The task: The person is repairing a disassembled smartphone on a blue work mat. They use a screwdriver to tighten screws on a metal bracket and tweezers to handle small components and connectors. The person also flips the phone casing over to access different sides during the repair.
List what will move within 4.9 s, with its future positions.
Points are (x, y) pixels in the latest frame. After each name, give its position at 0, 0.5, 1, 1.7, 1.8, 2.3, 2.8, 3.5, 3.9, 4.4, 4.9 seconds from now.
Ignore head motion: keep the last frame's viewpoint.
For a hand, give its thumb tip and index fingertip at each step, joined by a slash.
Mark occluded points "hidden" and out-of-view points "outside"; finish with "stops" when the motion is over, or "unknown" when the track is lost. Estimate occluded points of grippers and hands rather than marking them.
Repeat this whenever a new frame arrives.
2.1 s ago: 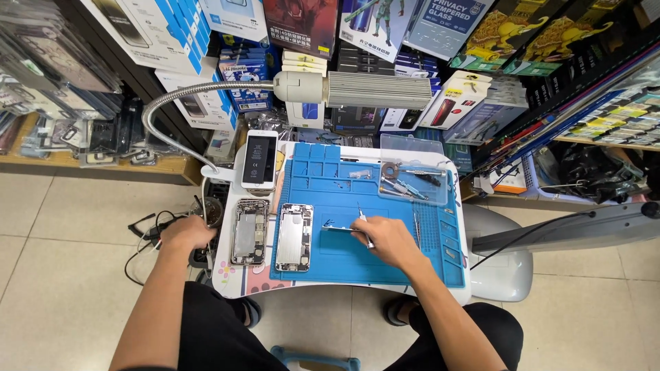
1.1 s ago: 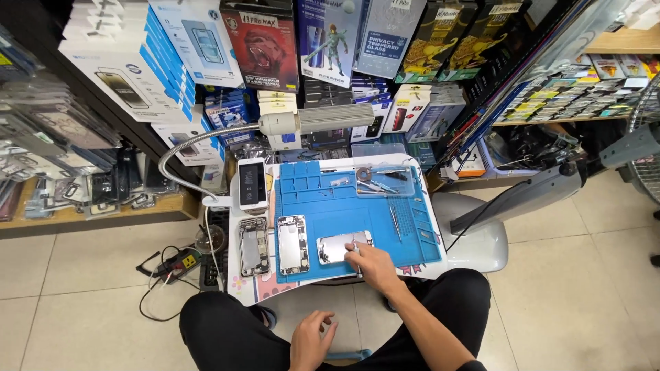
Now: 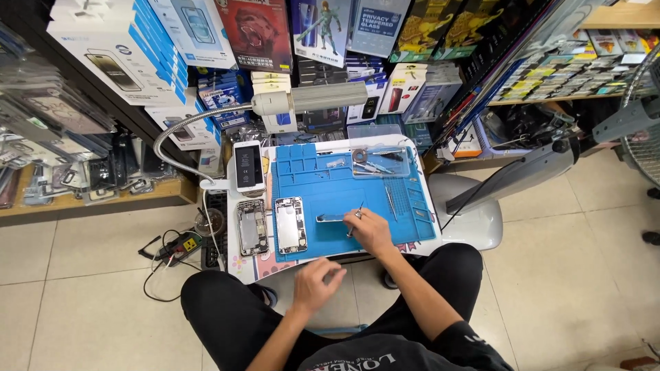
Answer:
phone screen assembly with metal backplate: (338, 218) (327, 206) (328, 195) (343, 196) (343, 196) (341, 198) stops
silver precision screwdriver: (355, 222) (346, 198) (344, 191) (374, 170) (374, 168) (371, 175) (359, 177) (350, 184) stops
left hand: (344, 271)/(339, 271) (328, 210)/(327, 184) (332, 198)/(335, 192) (338, 199)/(340, 192) (339, 197)/(340, 193) (340, 200)/(341, 197) stops
right hand: (348, 215)/(347, 222) (342, 201)/(341, 198) (339, 195)/(341, 192) (363, 165)/(357, 166) (363, 165)/(358, 167) (354, 176)/(353, 175) (350, 185)/(358, 170) (341, 188)/(348, 181) stops

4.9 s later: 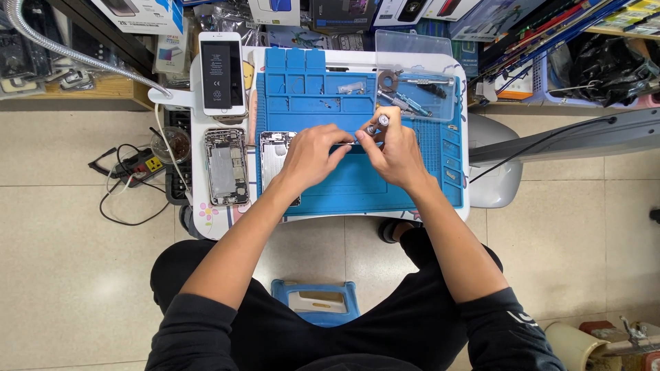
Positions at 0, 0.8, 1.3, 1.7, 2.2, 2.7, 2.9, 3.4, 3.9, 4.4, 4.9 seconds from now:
silver precision screwdriver: (377, 127) (372, 133) (364, 137) stops
right hand: (361, 132)/(374, 123) (353, 135)/(367, 117) (367, 127)/(364, 109) (362, 130)/(363, 125) (361, 129)/(361, 124) (361, 130)/(360, 127) (358, 134)/(357, 129) (358, 130)/(357, 126) (361, 129)/(357, 122) (359, 131)/(360, 123) (358, 137)/(360, 128)

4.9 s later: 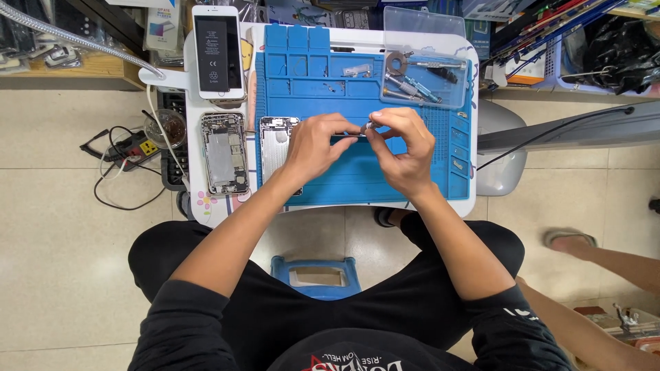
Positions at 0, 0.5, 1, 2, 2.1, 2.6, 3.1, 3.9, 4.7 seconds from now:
silver precision screwdriver: (369, 126) (370, 126) (369, 126) (368, 127) (368, 127) (366, 128) (375, 120) (380, 112) (375, 115)
right hand: (367, 126)/(369, 117) (368, 126)/(369, 118) (366, 126)/(369, 117) (368, 128)/(369, 117) (368, 126)/(369, 116) (364, 129)/(364, 118) (366, 130)/(382, 105) (366, 127)/(392, 92) (366, 129)/(381, 100)

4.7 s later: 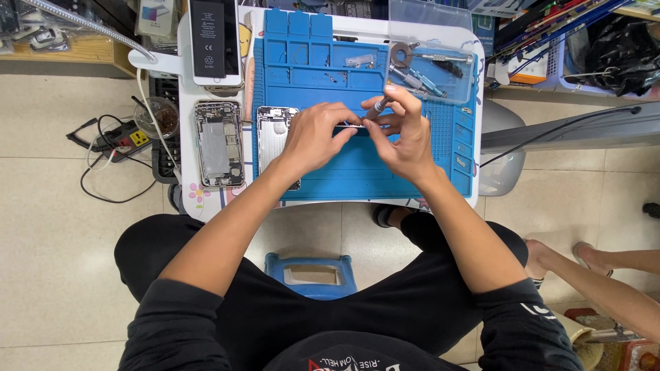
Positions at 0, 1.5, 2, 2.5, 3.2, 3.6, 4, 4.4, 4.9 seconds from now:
silver precision screwdriver: (381, 105) (385, 102) (386, 101) (388, 101) (445, 84) (444, 71) (432, 70) (435, 77) (435, 77)
metal tweezers: hidden hidden hidden hidden (427, 138) (427, 138) (427, 138) (429, 140) (434, 153)
right hand: (370, 120)/(388, 88) (369, 121)/(397, 79) (370, 119)/(398, 79) (372, 120)/(402, 78) (414, 86)/(456, 76) (439, 73)/(446, 56) (437, 71)/(429, 63) (432, 128)/(440, 129) (435, 139)/(423, 145)

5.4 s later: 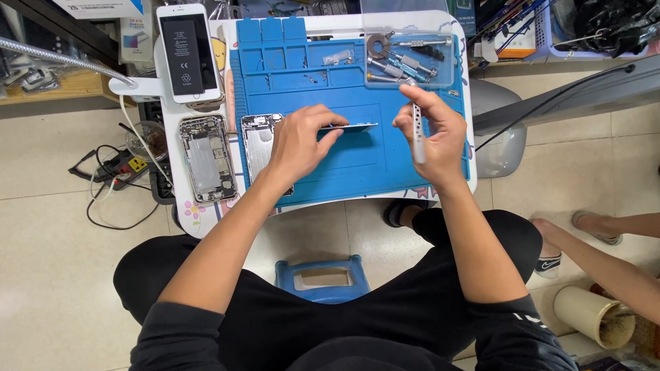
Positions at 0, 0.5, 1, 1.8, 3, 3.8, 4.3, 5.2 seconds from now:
metal tweezers: (418, 132) (389, 119) (381, 122) (378, 123) stops
right hand: (394, 113)/(399, 89) (368, 120)/(371, 118) (365, 122)/(364, 122) stops

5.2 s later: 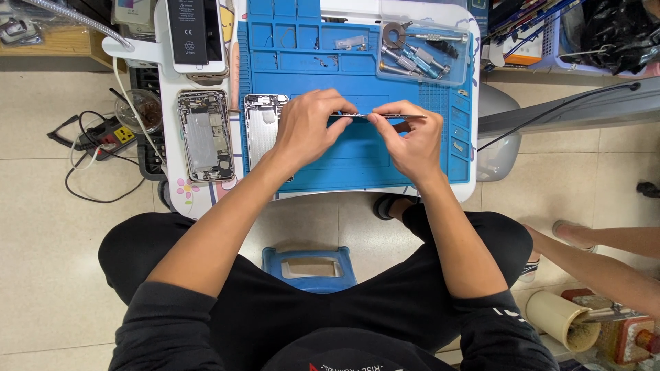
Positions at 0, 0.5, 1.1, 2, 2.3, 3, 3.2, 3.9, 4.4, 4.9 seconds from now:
metal tweezers: (395, 116) (395, 116) (394, 116) (456, 107) (502, 113) (493, 113) (494, 113) (471, 114) (406, 142) (403, 139)
right hand: (374, 114)/(373, 112) (374, 113)/(372, 113) (373, 113)/(372, 113) (432, 99)/(434, 100) (484, 110)/(489, 112) (479, 112)/(484, 113) (481, 112)/(486, 112) (450, 107)/(449, 104) (408, 137)/(402, 133) (411, 138)/(403, 131)

